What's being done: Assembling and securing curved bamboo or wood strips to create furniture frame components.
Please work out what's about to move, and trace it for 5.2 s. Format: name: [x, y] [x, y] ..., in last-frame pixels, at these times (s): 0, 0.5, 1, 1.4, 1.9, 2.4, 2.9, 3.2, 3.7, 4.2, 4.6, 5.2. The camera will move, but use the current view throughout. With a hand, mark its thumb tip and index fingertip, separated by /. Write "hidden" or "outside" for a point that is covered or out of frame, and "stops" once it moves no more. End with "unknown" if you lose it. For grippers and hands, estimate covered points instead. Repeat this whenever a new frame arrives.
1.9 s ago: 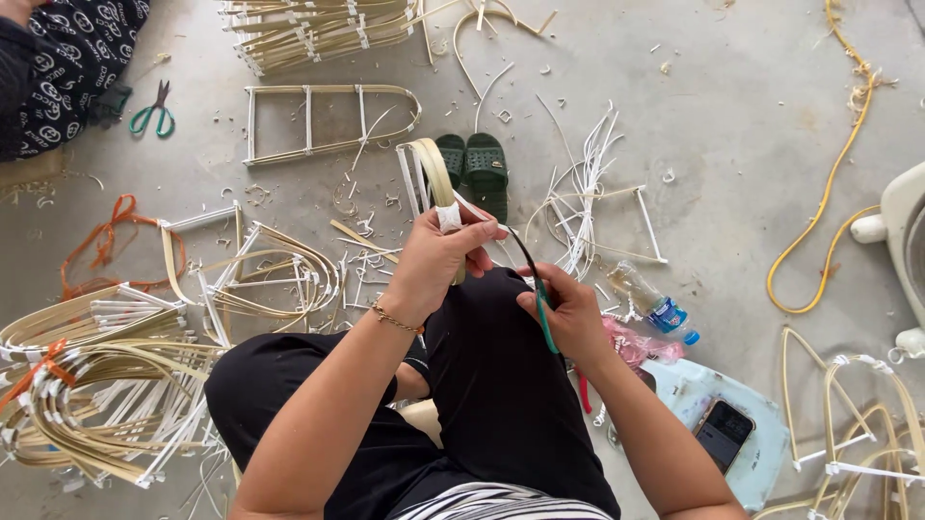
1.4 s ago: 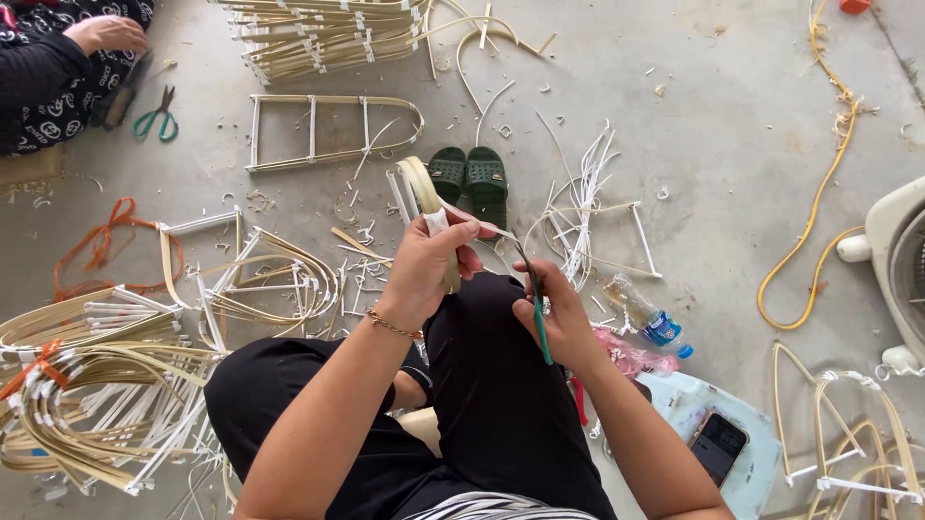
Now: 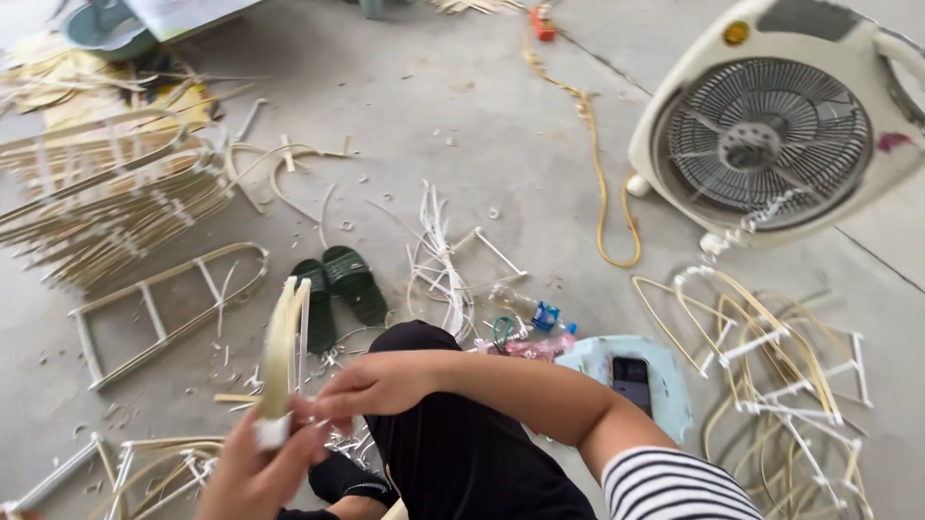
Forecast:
U-shaped bamboo frame with white crossbar: [283, 361] [302, 422] [323, 490] outside outside outside outside [335, 513] outside [335, 513] [335, 513] outside
white binding strip: [318, 412] [341, 364] [382, 356] [283, 438] [302, 433] outside outside [271, 453] outside [326, 516] outside outside
left hand: [303, 436]/[304, 419] [21, 475]/[44, 477] [253, 504]/outside outside outside outside outside outside outside outside outside outside
right hand: [337, 395]/[336, 406] [556, 251]/[562, 272] [375, 310]/[365, 311] [309, 470]/[304, 477] [329, 427]/[328, 439] outside outside [307, 487]/[328, 486] outside [291, 491]/[301, 488] [309, 491]/[337, 479] outside

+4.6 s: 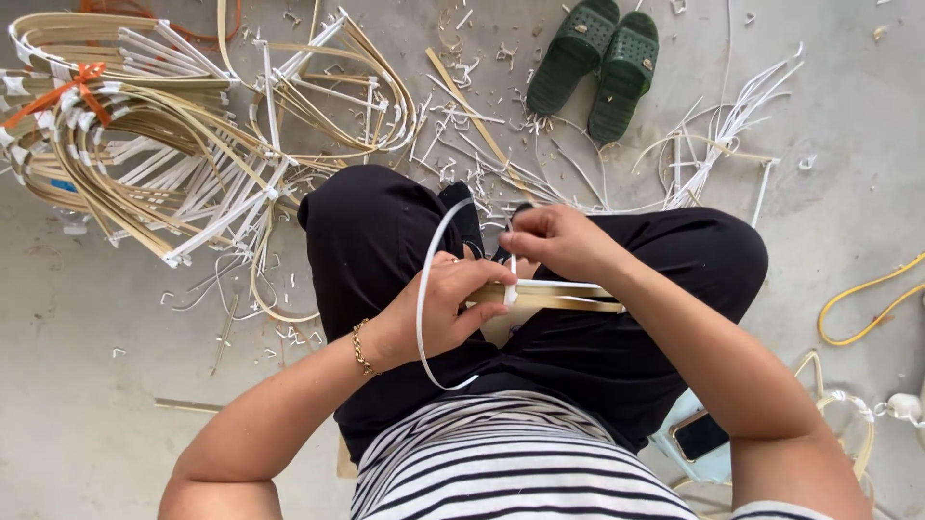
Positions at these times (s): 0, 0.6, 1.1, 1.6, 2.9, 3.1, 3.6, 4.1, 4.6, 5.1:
U-shaped bamboo frame with white crossbar: [542, 296] [528, 294] [526, 290] [538, 298] [549, 282] [543, 230] [444, 137] [515, 167] [521, 171] [515, 166]
white binding strip: [431, 260] [502, 291] [525, 376] [559, 229] [403, 256] [524, 101] [688, 205] [480, 221] [490, 191] [485, 196]
left hand: [504, 315]/[507, 280] [496, 305]/[505, 277] [497, 310]/[504, 283] [499, 323]/[516, 291] [471, 270]/[513, 259] [445, 212]/[465, 183] [435, 211]/[449, 212] [450, 218]/[476, 230] stops
right hand: [506, 231]/[527, 245] [506, 323]/[490, 328] [508, 336]/[523, 325] [518, 226]/[529, 236] [513, 222]/[514, 234] [617, 139]/[609, 142] [893, 215]/[872, 259] [494, 204]/[494, 187] [473, 211]/[477, 197] [469, 222]/[475, 210]

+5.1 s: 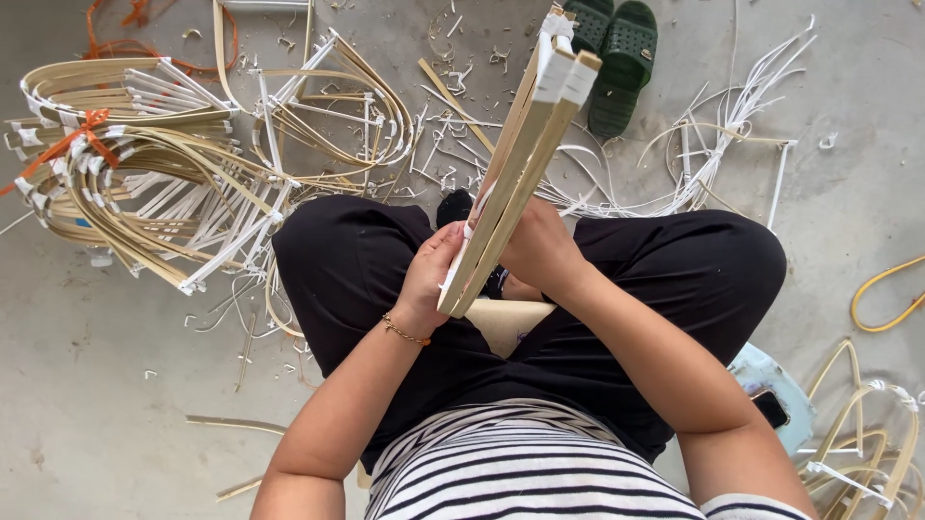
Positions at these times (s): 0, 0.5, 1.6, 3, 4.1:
U-shaped bamboo frame with white crossbar: [517, 166] [565, 219] [452, 126] [735, 140] [564, 94]
green-handled scissors: hidden hidden hidden [673, 280] [572, 355]
white binding strip: [484, 202] [557, 180] [489, 280] [684, 238] [574, 211]
left hand: [457, 226]/[480, 232] [462, 219]/[495, 230] [456, 203]/[466, 205] [788, 194]/[795, 193] [627, 205]/[628, 197]
right hand: [470, 230]/[475, 218] [488, 274]/[463, 251] [531, 369]/[529, 372] [644, 323]/[657, 307] [566, 356]/[569, 319]

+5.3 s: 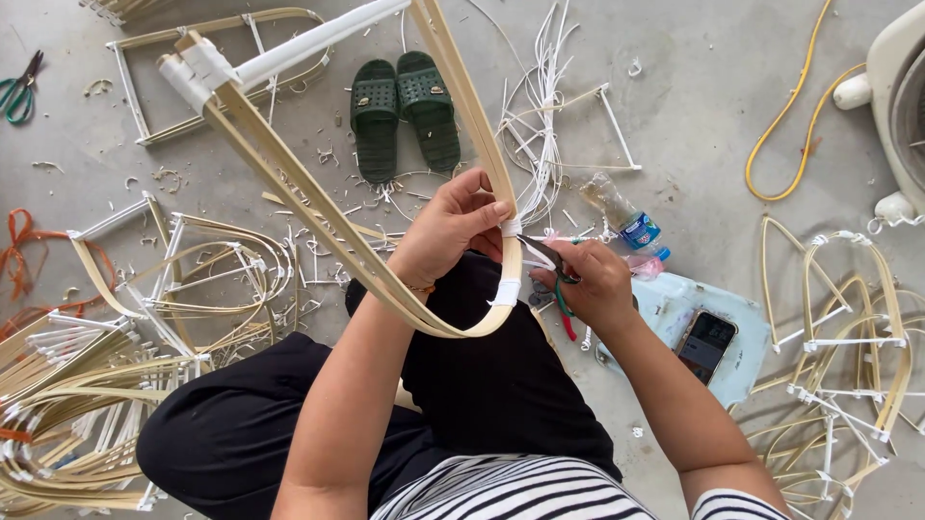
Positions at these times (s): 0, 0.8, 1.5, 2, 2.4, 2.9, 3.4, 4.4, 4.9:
U-shaped bamboo frame with white crossbar: [361, 181] [252, 192] [318, 254] [329, 301] [373, 348] [392, 350] [396, 347] [397, 340] [392, 336]
green-handled scissors: [554, 270] [568, 239] hidden hidden hidden hidden hidden hidden hidden
white binding strip: [532, 254] [400, 159] [397, 135] [276, 111] [295, 289] [294, 299] [372, 507] [247, 271] [283, 433]
left hand: [508, 204]/[514, 200] [209, 243]/[225, 257] [295, 295]/[285, 276] [299, 318]/[314, 326] [315, 384]/[332, 383] [387, 366]/[376, 349] [392, 364]/[388, 338] [388, 364]/[368, 345] [380, 350]/[372, 332]
right hand: [534, 276]/[552, 243] [537, 248]/[540, 236] [444, 111]/[444, 107] [404, 149]/[397, 144] [390, 281]/[384, 284] [403, 292]/[400, 288] [411, 355]/[401, 364] [374, 307]/[389, 306] [401, 358]/[388, 364]

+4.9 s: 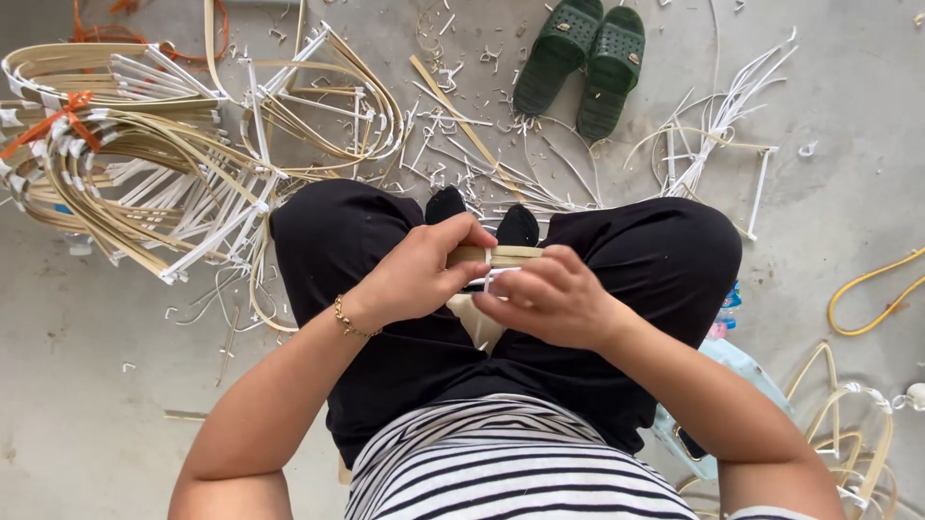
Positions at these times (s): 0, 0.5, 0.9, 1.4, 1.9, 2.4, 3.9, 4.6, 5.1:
U-shaped bamboo frame with white crossbar: [506, 260] [502, 267] [520, 274] [509, 265] [523, 276] [510, 267] [507, 173] stops
white binding strip: [488, 286] [545, 337] [482, 202] [494, 274] [488, 124] [507, 344] [462, 222] [492, 188] [486, 197]
left hand: [486, 266]/[486, 245] [486, 280]/[493, 261] [487, 288]/[494, 260] [487, 273]/[492, 255] [495, 295]/[501, 263] [492, 274]/[493, 255] [445, 214]/[470, 223] stops
right hand: [500, 285]/[491, 283] [505, 278]/[511, 273] [477, 220]/[497, 241] [502, 304]/[490, 304] [489, 222]/[506, 235] [505, 308]/[497, 300] [536, 192]/[524, 186] [475, 206]/[482, 196] [467, 220]/[474, 212]

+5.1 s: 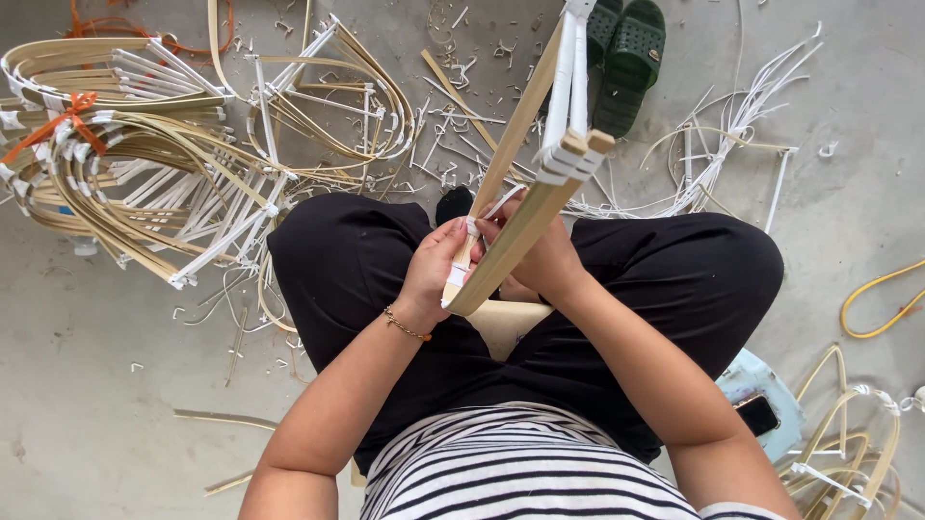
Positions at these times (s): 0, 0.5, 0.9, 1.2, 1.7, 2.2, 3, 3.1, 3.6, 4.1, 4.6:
U-shaped bamboo frame with white crossbar: [528, 173] [530, 160] [539, 167] [464, 140] [412, 129] [631, 151] [704, 143] [691, 135] [627, 111] [558, 320] [555, 322]
green-handled scissors: hidden hidden hidden hidden hidden [689, 318] [719, 347] [698, 336] hidden hidden hidden
white binding strip: [502, 201] [501, 208] [472, 227] [489, 263] [562, 274] [602, 323] [679, 401] [709, 394] hidden hidden hidden
left hand: [459, 221]/[482, 228] [456, 214]/[480, 219] [466, 217]/[491, 221] [475, 216]/[494, 222] [535, 227]/[553, 228] [656, 176]/[679, 185] [751, 269]/[745, 279] [748, 268]/[742, 279] [597, 201]/[606, 184] [507, 276]/[484, 244] [480, 255]/[475, 237]
right hand: [481, 224]/[489, 216] [474, 250]/[477, 233] [478, 249]/[482, 230] [549, 304]/[546, 305] [590, 317]/[569, 334] [652, 322]/[680, 312] [675, 345]/[743, 326] [669, 329]/[717, 309] [732, 311]/[747, 273] [638, 307]/[618, 290] [618, 338]/[612, 317]

